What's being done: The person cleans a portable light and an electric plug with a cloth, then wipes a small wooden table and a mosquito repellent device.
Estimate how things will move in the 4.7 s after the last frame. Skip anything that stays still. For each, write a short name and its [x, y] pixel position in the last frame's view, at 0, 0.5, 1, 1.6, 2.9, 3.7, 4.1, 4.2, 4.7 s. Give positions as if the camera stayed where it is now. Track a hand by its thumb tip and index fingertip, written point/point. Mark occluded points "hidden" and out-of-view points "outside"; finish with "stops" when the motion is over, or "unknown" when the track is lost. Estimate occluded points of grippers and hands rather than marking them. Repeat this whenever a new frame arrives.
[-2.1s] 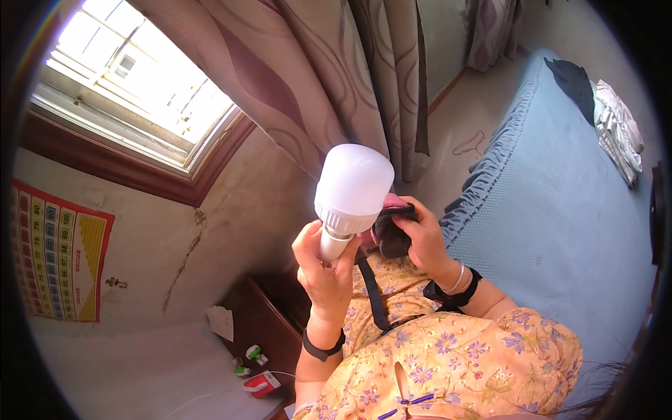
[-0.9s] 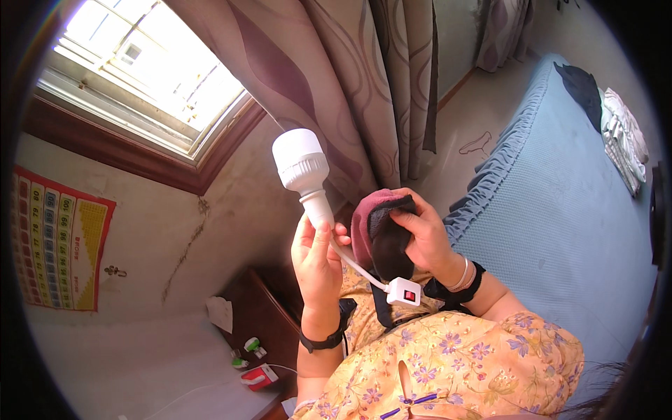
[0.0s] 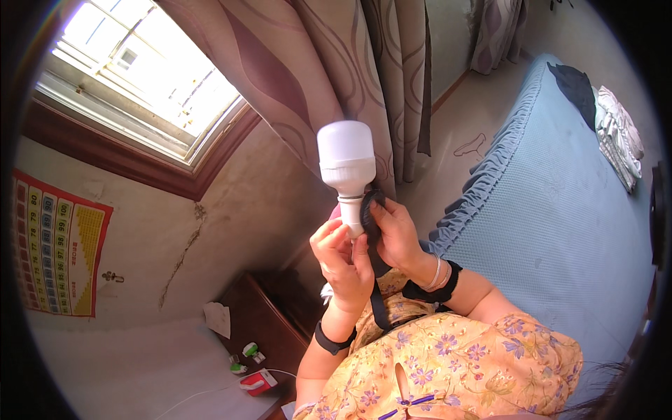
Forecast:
white plug-in light bulb with flexible neck: [349, 176] [357, 178] [263, 213] [127, 310] [179, 414] outside outside outside outside
pink and black cleaning cloth: [368, 215] [364, 221] [314, 263] [225, 286] hidden [206, 401] [200, 383] stops
left hand: [361, 237]/[345, 226] [362, 242]/[353, 230] [300, 266]/[268, 246] [160, 352]/[135, 353] [151, 415]/[144, 414] outside outside outside outside
right hand: [372, 201]/[353, 203] [366, 212]/[352, 208] [304, 257]/[295, 247] [212, 295]/[203, 292] [190, 412]/[193, 412] outside/[209, 415] [195, 393]/[197, 386] stops

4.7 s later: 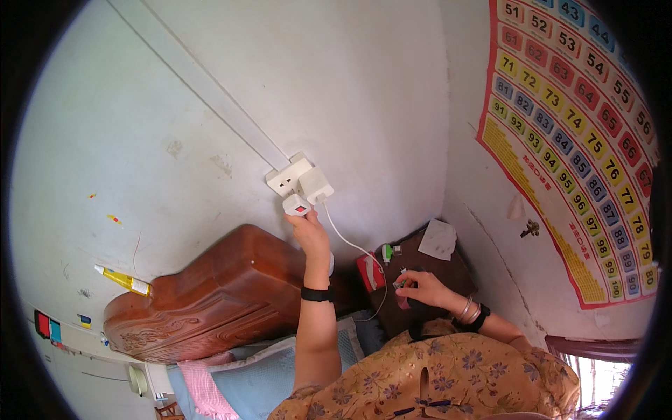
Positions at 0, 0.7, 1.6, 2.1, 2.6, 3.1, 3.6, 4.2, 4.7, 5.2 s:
white plug-in light bulb with flexible neck: [331, 261] [350, 239] [372, 323] [391, 289] [385, 306] [367, 332] [352, 272] [249, 155] [272, 116] [269, 108]
pink and black cleaning cloth: [406, 297] [418, 304] [389, 291] [375, 302] [365, 301] [370, 324] [354, 315] [436, 298] [436, 296] [447, 292]
left hand: [307, 209]/[290, 206] [307, 211]/[300, 204] [278, 256]/[291, 240] [328, 251]/[351, 255] [334, 255]/[306, 250] [324, 239]/[295, 239] [322, 214]/[299, 212] [305, 204]/[289, 204] [297, 198]/[284, 199] [297, 197]/[283, 199]
right hand: [398, 293]/[400, 283] [401, 296]/[402, 286] [383, 309]/[372, 270] [372, 276]/[355, 251] [363, 286]/[346, 261] [356, 300]/[337, 280] [351, 262]/[347, 214] [414, 264]/[416, 242] [426, 268]/[428, 250] [435, 263]/[437, 248]

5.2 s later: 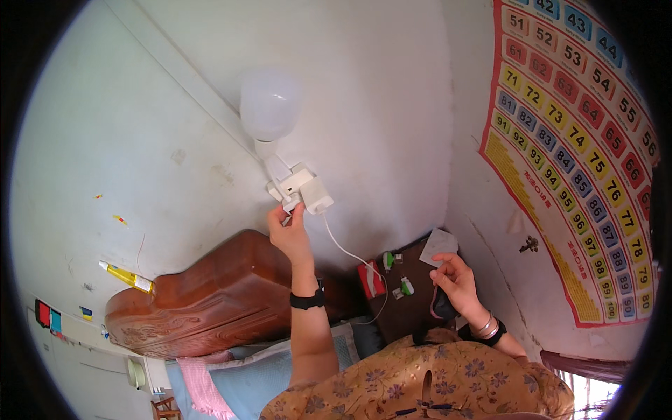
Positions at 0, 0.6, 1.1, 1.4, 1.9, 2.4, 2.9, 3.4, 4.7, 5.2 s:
white plug-in light bulb with flexible neck: [269, 121] [279, 123] [278, 126] [285, 128] [278, 129] stops
pink and black cleaning cloth: [442, 304] [440, 309] [443, 326] [448, 334] [440, 325] [437, 320] [435, 322] [446, 326] [425, 318] [429, 313]
left hand: [299, 205]/[285, 206] [299, 205]/[282, 202] [299, 199]/[279, 196] [304, 201]/[279, 196] [289, 208]/[279, 198] [297, 207]/[283, 199] [298, 208]/[279, 198] [299, 209]/[278, 198] [420, 320]/[427, 320] [426, 332]/[425, 327]
right hand: [432, 275]/[434, 260] [436, 279]/[438, 266] [441, 295]/[444, 283] [448, 303]/[451, 291] [436, 297]/[437, 285] [427, 291]/[429, 281] [432, 292]/[433, 283] [438, 298]/[440, 288] [431, 313]/[428, 311] [432, 295]/[432, 294]

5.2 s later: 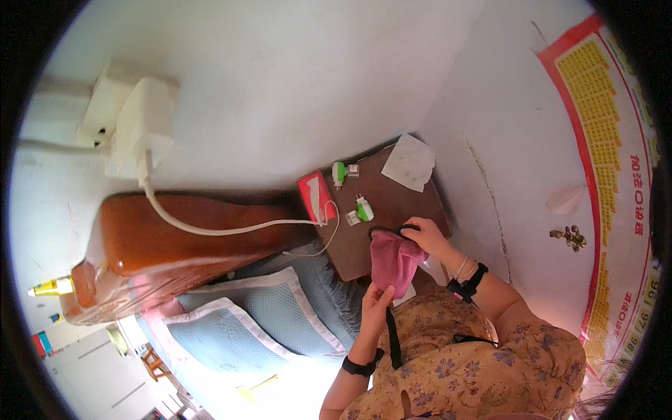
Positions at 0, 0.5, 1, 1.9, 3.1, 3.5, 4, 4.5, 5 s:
pink and black cleaning cloth: [395, 259] [361, 324] [330, 340] [300, 344] [222, 388] [193, 384] [151, 376] [167, 382] [254, 397]
red tissue box: [317, 198] [317, 198] [322, 193] [142, 272] [184, 398] [166, 374] [189, 391] [214, 399] [178, 384]
left hand: [391, 287]/[390, 277] [363, 347]/[364, 339] [341, 362]/[341, 354] [301, 354]/[295, 337] [242, 387]/[226, 384] [233, 392]/[219, 390] [166, 370]/[158, 368] [151, 388]/[144, 363] [173, 375]/[170, 347]
right hand: [400, 235]/[400, 232] [323, 231]/[317, 213] [325, 206]/[334, 176] [158, 272]/[141, 257] outside/[180, 357] [243, 390]/[181, 368] [245, 393]/[188, 382] [268, 401]/[213, 376] [240, 387]/[192, 381]

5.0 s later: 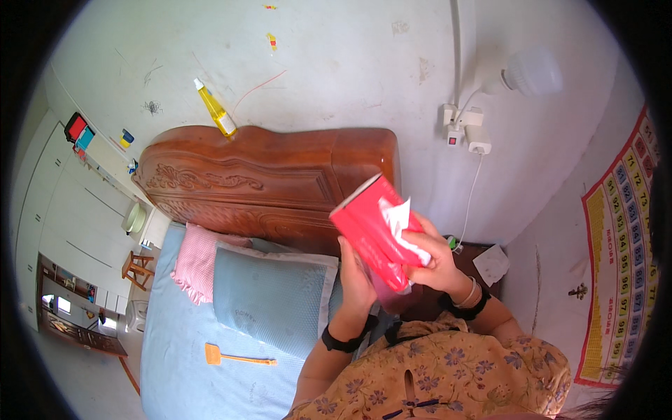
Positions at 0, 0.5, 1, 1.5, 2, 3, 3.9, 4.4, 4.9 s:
pink and black cleaning cloth: [391, 294] [378, 296] [388, 262] [318, 234] [303, 267] [310, 334] [346, 338] [433, 300] [478, 318]
red tissue box: [378, 233] [348, 242] [330, 250] [332, 292] [307, 315] [244, 384] [246, 345] [286, 154] [318, 131]
left hand: [339, 239]/[363, 222] [333, 256]/[339, 230] [315, 266]/[327, 248] [331, 296]/[320, 273] [305, 320]/[289, 301] [266, 374]/[247, 372] [246, 344]/[235, 330] [254, 157]/[267, 147] [280, 145]/[264, 144]
right hand: [408, 270]/[400, 236] [382, 293]/[374, 244] [392, 260]/[384, 239] [330, 254]/[317, 212] [326, 292]/[304, 267] [298, 327]/[284, 325] [372, 342]/[363, 330] [440, 313]/[447, 298] [476, 313]/[489, 306]

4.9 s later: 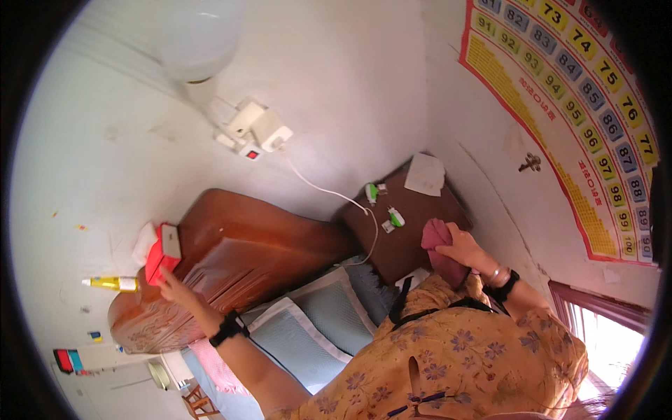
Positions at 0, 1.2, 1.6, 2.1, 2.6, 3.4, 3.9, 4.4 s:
pink and black cleaning cloth: [443, 250] [422, 213] [422, 213] [423, 214] [409, 176] [462, 233] [433, 184] [430, 222]
red tissue box: [162, 254] [189, 215] stops
white paper tissue: [425, 174] [425, 177] [389, 222] [389, 294] [392, 309] [384, 319] [388, 325] [394, 311]
left hand: [162, 272]/[156, 277] [392, 351]/[387, 345] [386, 300]/[378, 296] [375, 306]/[379, 307] [384, 324]/[385, 326] [374, 329]/[376, 330] [379, 334]/[380, 335] [387, 324]/[388, 326]
right hand: [435, 251]/[445, 231] [429, 193]/[430, 177] [400, 235]/[399, 235] [416, 226]/[414, 209] [407, 177]/[408, 164] [461, 237]/[474, 228] [430, 188]/[436, 176] [434, 240]/[417, 233]

